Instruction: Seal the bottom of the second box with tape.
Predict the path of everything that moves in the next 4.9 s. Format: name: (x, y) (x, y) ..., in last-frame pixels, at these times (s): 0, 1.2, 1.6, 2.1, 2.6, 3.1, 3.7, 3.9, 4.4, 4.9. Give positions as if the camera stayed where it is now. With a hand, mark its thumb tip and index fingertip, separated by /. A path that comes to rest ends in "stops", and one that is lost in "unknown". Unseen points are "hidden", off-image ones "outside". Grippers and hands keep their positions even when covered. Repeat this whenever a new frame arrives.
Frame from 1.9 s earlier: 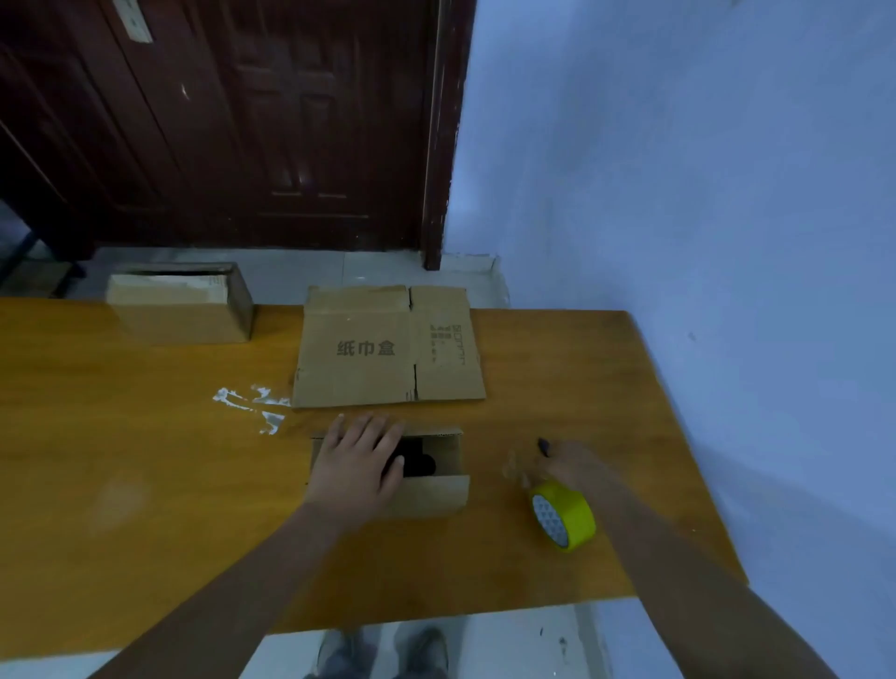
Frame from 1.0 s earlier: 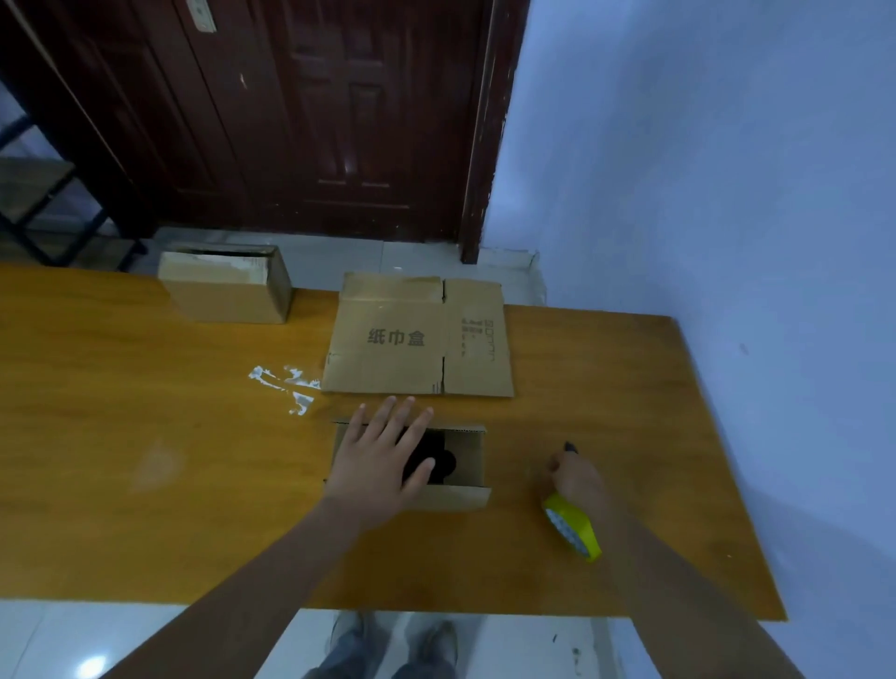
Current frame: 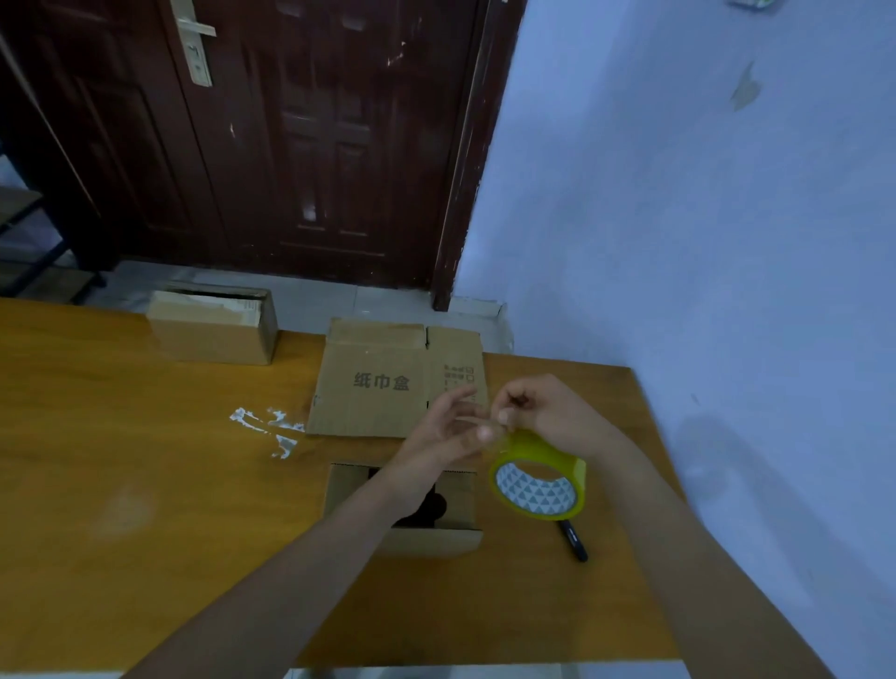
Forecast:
small brown cardboard box: (403, 510) (403, 510) (403, 510) (403, 510) (403, 510) (403, 476) (408, 483) (405, 493) stops
yellow tape roll: (539, 479) (488, 446) (518, 473) (539, 481) (568, 493) (574, 506) (568, 503) (559, 502) (553, 494) (552, 487)
left hand: (494, 431)/(483, 388) (389, 398)/(415, 415) (364, 406)/(377, 432) (316, 433)/(337, 458) (335, 495)/(357, 513) (361, 507)/(381, 510) (387, 435)/(399, 463) (379, 448)/(391, 476) (360, 452)/(374, 478) (346, 457)/(353, 484)
right hand: (494, 413)/(494, 423) (504, 416)/(493, 427) (489, 451)/(512, 460) (512, 450)/(542, 471) (522, 470)/(565, 479) (529, 483)/(579, 492) (529, 479)/(573, 494) (525, 476)/(565, 494) (524, 470)/(554, 492) (516, 464)/(548, 484)

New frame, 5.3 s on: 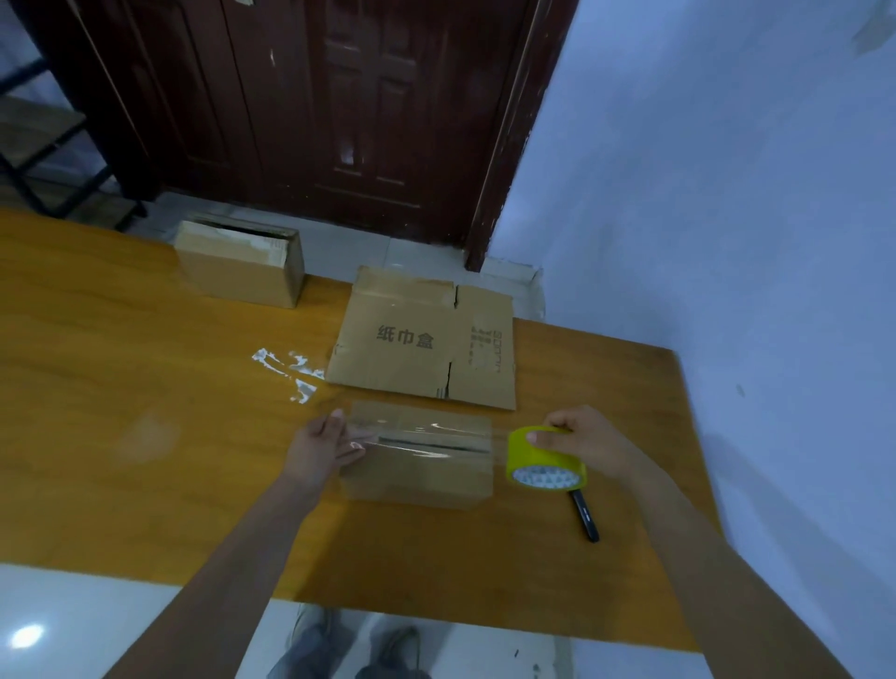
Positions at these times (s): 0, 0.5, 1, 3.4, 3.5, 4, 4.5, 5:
small brown cardboard box: (417, 455) (417, 452) (421, 451) (398, 456) (394, 451) (369, 442) (384, 448) (377, 436)
yellow tape roll: (546, 459) (542, 452) (523, 455) (490, 503) (481, 507) (442, 504) (437, 544) (441, 537)
left hand: (341, 409)/(358, 432) (327, 416)/(343, 436) (333, 427)/(331, 440) (319, 435)/(312, 428) (273, 414)/(270, 410) (335, 385)/(318, 370) (353, 386)/(337, 377) (423, 506)/(422, 477)
right hand: (523, 433)/(552, 452) (511, 415)/(544, 441) (493, 417)/(525, 443) (476, 452)/(497, 491) (469, 458)/(490, 489) (442, 491)/(436, 495) (427, 503)/(430, 529) (436, 534)/(425, 527)

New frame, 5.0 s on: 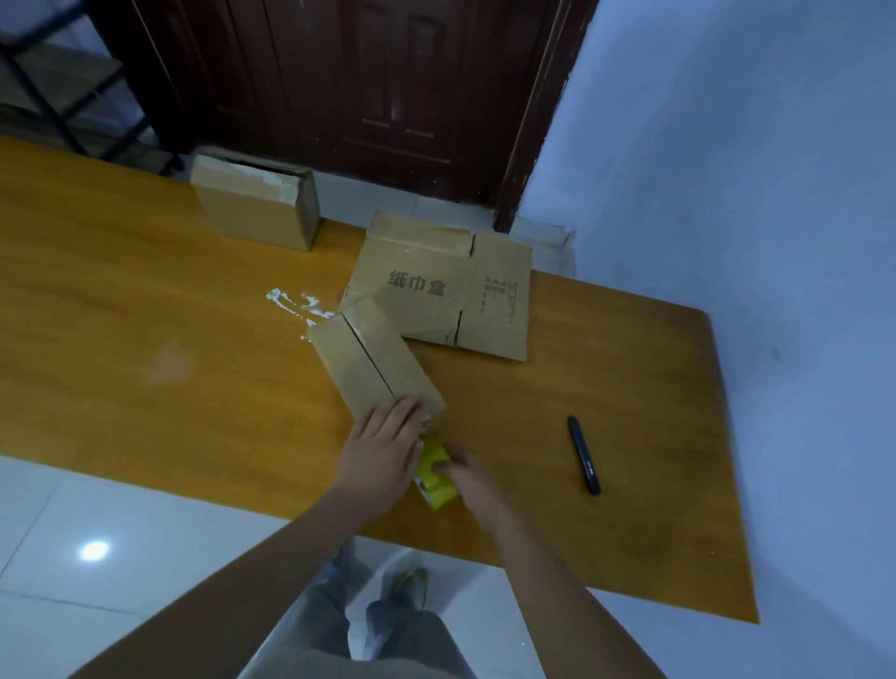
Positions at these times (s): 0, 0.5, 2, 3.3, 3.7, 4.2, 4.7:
yellow tape roll: (435, 472) (431, 478) (441, 494) stops
black pen-shaped cutter: (584, 455) (584, 455) (510, 459) (539, 466) stops
left hand: (417, 437)/(420, 412) (411, 442)/(421, 408) (446, 495)/(421, 398) (444, 503)/(415, 404) (429, 440)/(416, 410) (406, 431)/(409, 405) (414, 432)/(410, 401)
right hand: (432, 468)/(420, 460) (429, 452)/(437, 479) (513, 470)/(516, 469) (436, 451)/(442, 433) (424, 457)/(425, 455) (432, 474)/(436, 476) (440, 468)/(443, 471)

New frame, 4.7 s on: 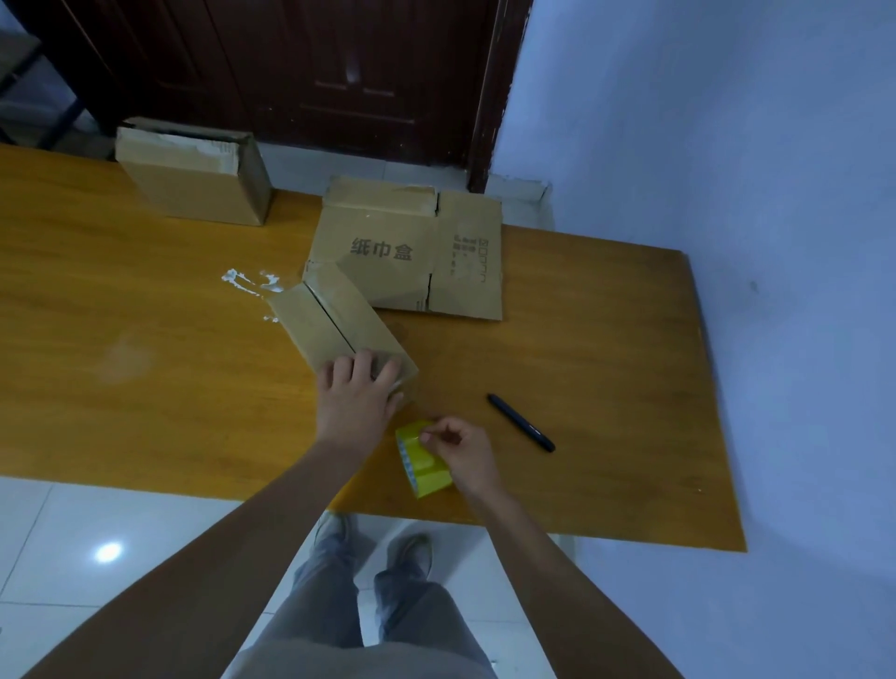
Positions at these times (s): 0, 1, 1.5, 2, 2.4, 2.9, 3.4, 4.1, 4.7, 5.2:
small brown cardboard box: (344, 337) (256, 349) (258, 340) (260, 348) stops
yellow tape roll: (424, 459) (449, 439) (448, 461) (437, 443) (437, 430) (440, 446) stops
left hand: (388, 403)/(381, 372) (352, 348)/(308, 319) (282, 315)/(289, 303) (281, 327)/(284, 313) (278, 325)/(283, 312) (279, 324)/(283, 310) (280, 323)/(284, 311) (276, 326)/(282, 312) (278, 327)/(281, 313) (280, 331)/(281, 320)
right hand: (418, 437)/(421, 439) (449, 393)/(451, 398) (442, 416)/(440, 429) (438, 385)/(434, 399) (428, 373)/(422, 378) (415, 387)/(417, 392) (414, 390)/(405, 388) (437, 364)/(450, 371) (506, 397)/(526, 397) (420, 401)/(426, 399)

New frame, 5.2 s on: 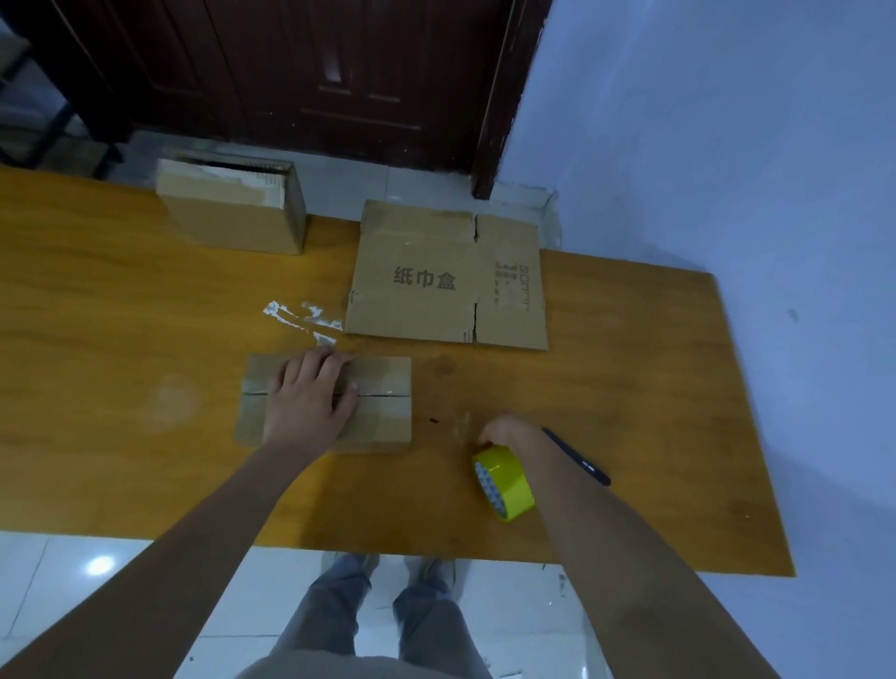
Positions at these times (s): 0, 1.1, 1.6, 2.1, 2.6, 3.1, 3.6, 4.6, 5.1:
yellow tape roll: (504, 482) (475, 425) (439, 403) (436, 472) (419, 485) stops
left hand: (352, 383)/(343, 366) (433, 322)/(431, 338) (416, 283)/(416, 290) (416, 316)/(412, 330) (406, 330)/(404, 341) (408, 331)/(404, 342) (407, 329)/(401, 342) (402, 354)/(385, 352) (386, 344)/(381, 349)
right hand: (473, 437)/(480, 436) (481, 360)/(490, 336) (422, 380)/(433, 402) (408, 446)/(414, 463) (401, 460)/(409, 485) (407, 466)/(406, 482) (399, 456)/(409, 480) (409, 461)/(400, 469) (407, 457)/(402, 464)

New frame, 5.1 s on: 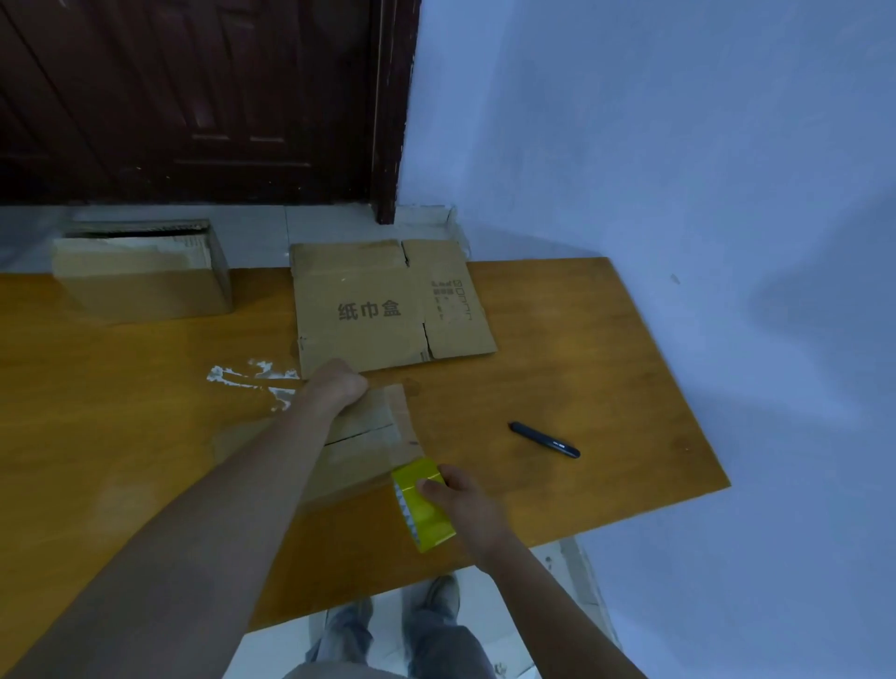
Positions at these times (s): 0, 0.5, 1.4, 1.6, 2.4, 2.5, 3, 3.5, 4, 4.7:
small brown cardboard box: (312, 451) (311, 452) (303, 451) (299, 437) (303, 432) stops
yellow tape roll: (424, 504) (427, 461) (415, 482) (425, 469) (441, 477) (440, 476) (453, 470) stops
black pen-shaped cutter: (543, 440) (543, 440) (543, 440) (543, 440) (543, 440) (543, 440) (550, 433) (500, 423) (436, 413) (440, 419)
left hand: (354, 380)/(349, 386) (353, 397)/(352, 385) (369, 443)/(370, 418) (364, 423)/(365, 399) (415, 452)/(367, 416) (429, 482)/(363, 420) (436, 453)/(370, 383) stops
right hand: (414, 479)/(412, 487) (415, 446)/(420, 460) (404, 453)/(398, 467) (424, 456)/(414, 468) (434, 438)/(429, 467) (436, 440)/(429, 461) (533, 440)/(549, 418) (490, 421)/(482, 410) (423, 410)/(416, 406) (426, 417)/(421, 415)

